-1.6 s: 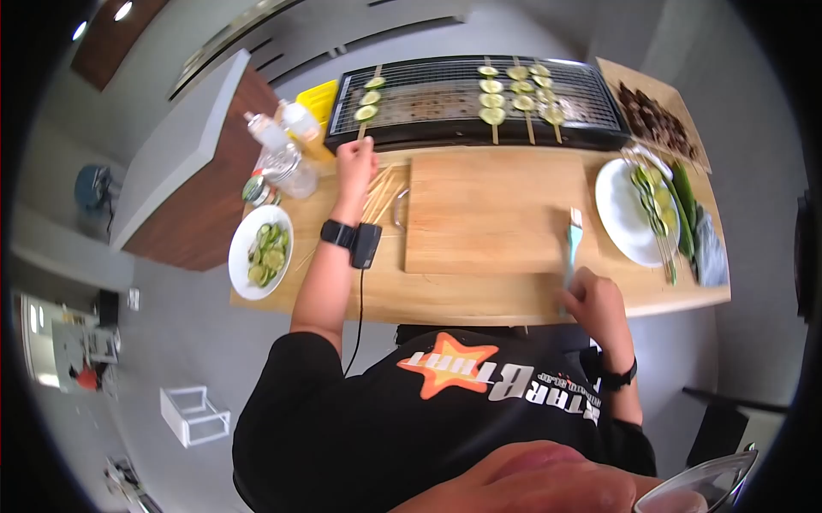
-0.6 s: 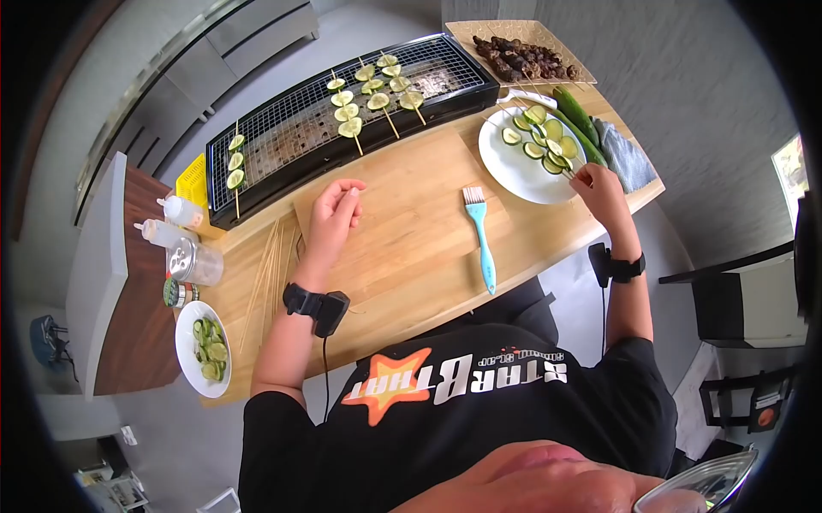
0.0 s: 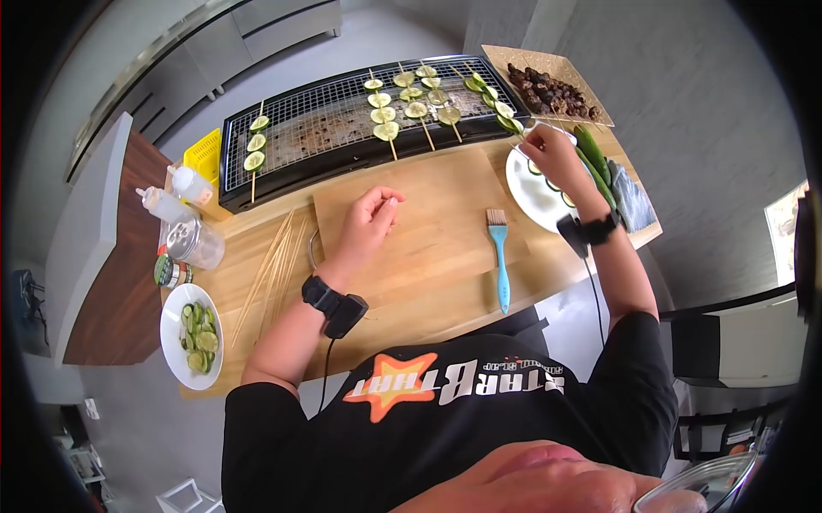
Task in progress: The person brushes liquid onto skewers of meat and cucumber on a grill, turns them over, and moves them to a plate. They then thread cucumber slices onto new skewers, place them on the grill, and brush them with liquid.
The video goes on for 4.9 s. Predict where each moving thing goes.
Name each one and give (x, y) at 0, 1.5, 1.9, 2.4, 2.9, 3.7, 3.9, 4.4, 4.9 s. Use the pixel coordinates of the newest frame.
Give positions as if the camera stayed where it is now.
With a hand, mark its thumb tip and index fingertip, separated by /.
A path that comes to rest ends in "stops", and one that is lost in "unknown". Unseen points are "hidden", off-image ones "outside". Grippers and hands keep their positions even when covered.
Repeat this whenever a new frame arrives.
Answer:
three-slice cucumber skewer: (488, 100) (462, 89) stops
three-slice cucumber skewer: hidden (571, 165) (444, 134) (350, 107) stops
three-slice cucumber skewer: (552, 183) (552, 183) (552, 183) (552, 183) (533, 177) (497, 167) (434, 177) (356, 130) (317, 110)
left hand: (395, 202)/(403, 203) (398, 205)/(405, 206) (398, 204)/(405, 207) (383, 191)/(401, 207) (390, 196)/(401, 206) (426, 219)/(430, 220) (458, 254)/(462, 258) (380, 209)/(384, 227) (326, 151)/(328, 168)
right hand: (522, 147)/(531, 148) (585, 218)/(590, 213) (477, 194)/(476, 197) (354, 142)/(361, 151) (511, 170)/(512, 155) (508, 220)/(508, 225) (451, 233)/(451, 235) (475, 265)/(478, 248) (497, 276)/(495, 259)

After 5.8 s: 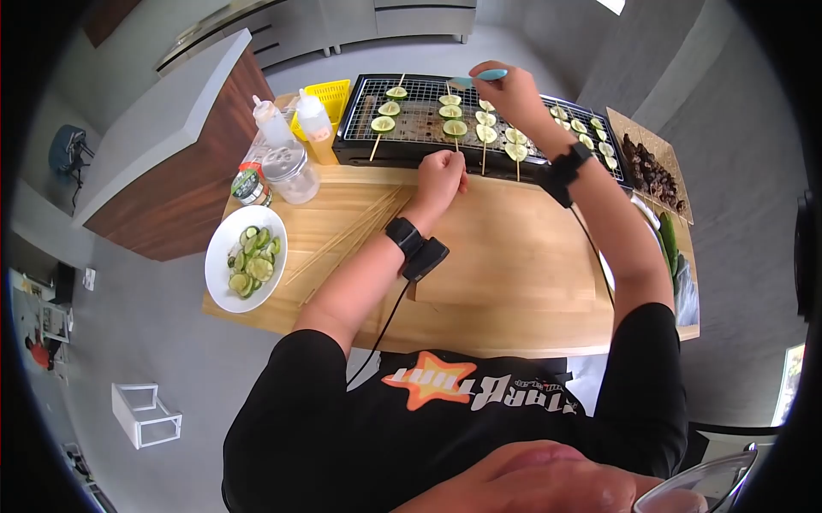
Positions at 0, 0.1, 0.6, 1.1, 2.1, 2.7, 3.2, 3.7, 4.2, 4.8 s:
light blue basting brush: (480, 77) (469, 81) (473, 119) (485, 83) (508, 93) (515, 126) (541, 88) (522, 94) (527, 116) (539, 105)
three-slice cucumber skewer: (485, 118) (485, 118) (485, 118) (485, 118) (485, 118) (485, 118) (486, 118) (500, 114) (502, 117) (467, 105)
left hand: (462, 155)/(464, 173) (461, 154)/(464, 172) (461, 152)/(465, 169) (457, 149)/(457, 165) (443, 142)/(429, 151) (458, 151)/(436, 148) (493, 161)/(473, 171) (493, 149)/(484, 166) (500, 159)/(496, 172) (483, 141)/(484, 159)
right hand: (477, 81)/(476, 79) (464, 88)/(462, 84) (474, 124)/(471, 121) (485, 86)/(482, 80) (508, 101)/(502, 94) (518, 126)/(510, 125) (545, 90)/(538, 84) (526, 95)/(522, 88) (529, 114)/(526, 112) (540, 108)/(537, 102)

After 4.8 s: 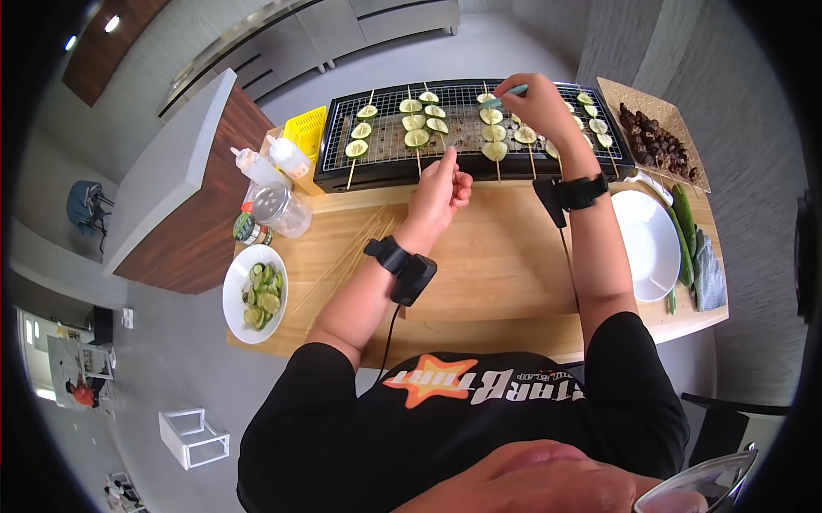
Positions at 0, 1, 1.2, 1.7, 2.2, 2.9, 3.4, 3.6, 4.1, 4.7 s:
light blue basting brush: (505, 96) (510, 80) (500, 99) (523, 90) (542, 100) (574, 67) (537, 99) (533, 122) (564, 102) (606, 135)
left hand: (450, 149)/(456, 167) (487, 167)/(494, 177) (490, 172)/(496, 182) (481, 166)/(494, 178) (528, 160)/(543, 168) (531, 157)/(538, 161) (535, 167)/(539, 173) (532, 164)/(537, 170) (557, 182)/(569, 185) (556, 187)/(566, 190)
right hand: (503, 101)/(500, 94) (503, 76)/(508, 77) (495, 99)/(495, 93) (523, 91)/(519, 87) (540, 99)/(539, 95) (575, 71)/(569, 63) (536, 100)/(534, 96) (539, 125)/(532, 119) (567, 106)/(563, 100) (595, 119)/(594, 119)

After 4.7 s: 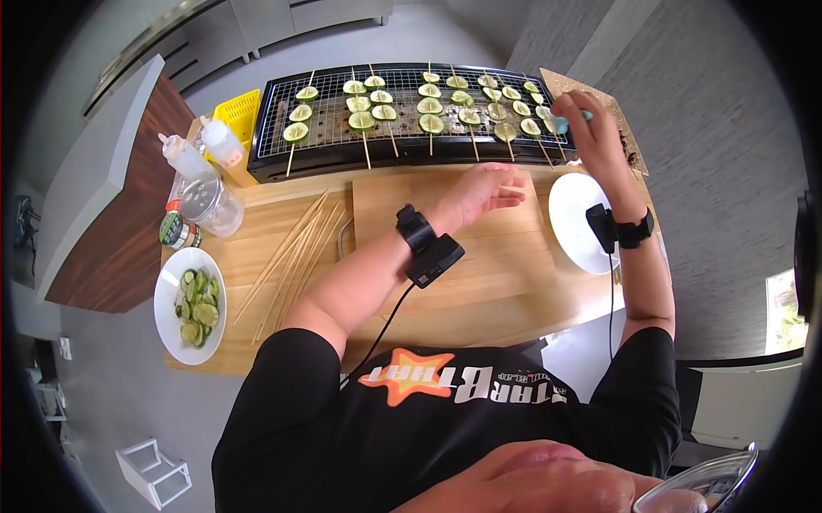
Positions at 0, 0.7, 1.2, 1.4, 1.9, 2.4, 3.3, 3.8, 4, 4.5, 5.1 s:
light blue basting brush: (570, 121) (537, 124) (532, 133) (525, 140) (547, 105) (517, 85) (543, 90) (558, 122) (559, 109) (540, 147) (549, 144)
three-slice cucumber skewer: (497, 112) (502, 94) (495, 102) (494, 106) stops
right hand: (562, 105)/(559, 106) (523, 130)/(532, 140) (514, 135)/(518, 150) (508, 142)/(514, 154) (541, 59)/(542, 70) (513, 70)/(522, 78) (543, 74)/(552, 85) (559, 93)/(574, 115) (561, 90)/(566, 100) (531, 152)/(546, 152) (533, 143)/(542, 159)

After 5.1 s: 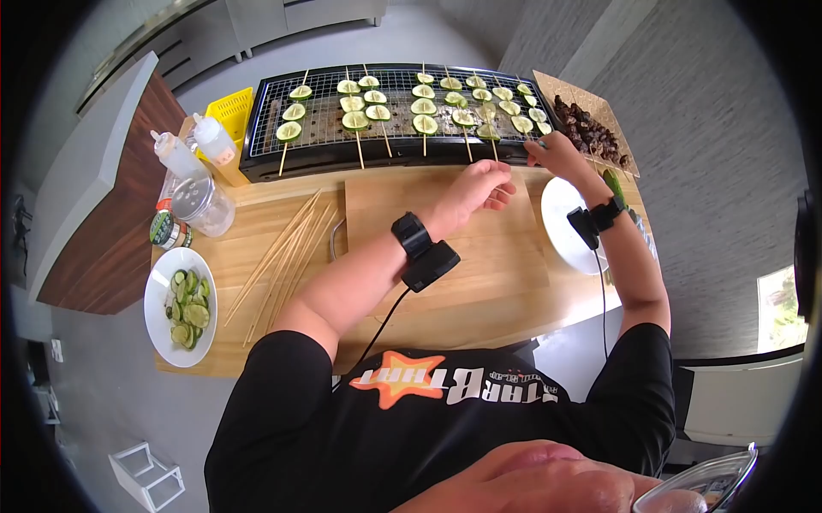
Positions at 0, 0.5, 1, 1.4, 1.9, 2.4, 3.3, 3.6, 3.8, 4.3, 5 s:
light blue basting brush: (542, 146) (551, 94) (528, 98) (549, 116) (575, 110) hidden hidden (599, 190) (590, 128) (545, 78) (561, 117)
left hand: (506, 174)/(509, 172) (507, 177)/(509, 176) (508, 178)/(510, 178) (510, 178)/(511, 179) (510, 179)/(511, 179) (512, 180)/(513, 182) (513, 183)/(515, 186) stops
right hand: (526, 144)/(535, 161) (543, 50)/(547, 55) (528, 82)/(534, 93) (549, 91)/(552, 111) (598, 79)/(599, 79) (546, 143)/(559, 150) (553, 142)/(555, 151) (562, 119)/(578, 135) (581, 78)/(595, 85) (561, 59)/(578, 64) (577, 86)/(590, 91)

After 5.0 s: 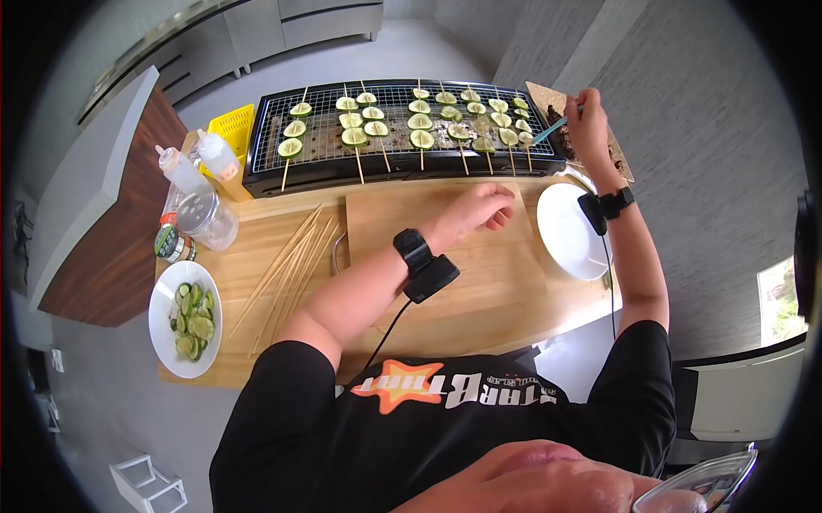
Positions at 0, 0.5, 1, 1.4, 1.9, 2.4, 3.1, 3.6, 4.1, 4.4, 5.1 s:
light blue basting brush: (554, 127) (559, 144) (508, 225) (492, 239) (478, 235) stops
three-slice cucumber skewer: (351, 119) (351, 119) (351, 119) (351, 119) (351, 119) (353, 120) (474, 149) (542, 228) (591, 225) (586, 228) (595, 233)
left hand: (511, 198)/(513, 201) (516, 194)/(519, 219) (523, 234)/(506, 255) (505, 249)/(472, 251) (414, 166)/(386, 176) (384, 168)/(380, 188) (458, 241)/(458, 260) (503, 304)/(496, 320) (363, 210)/(355, 203) (281, 180)/(269, 181) (289, 163)/(294, 179)
right hand: (568, 96)/(581, 100) (573, 148)/(588, 150) (528, 285)/(539, 284) (537, 288)/(543, 291) (536, 289)/(541, 291) (538, 289)/(543, 291) (521, 298)/(520, 293) (515, 291)/(502, 286) (602, 265)/(602, 268) (600, 268)/(607, 262) (557, 285)/(556, 288)

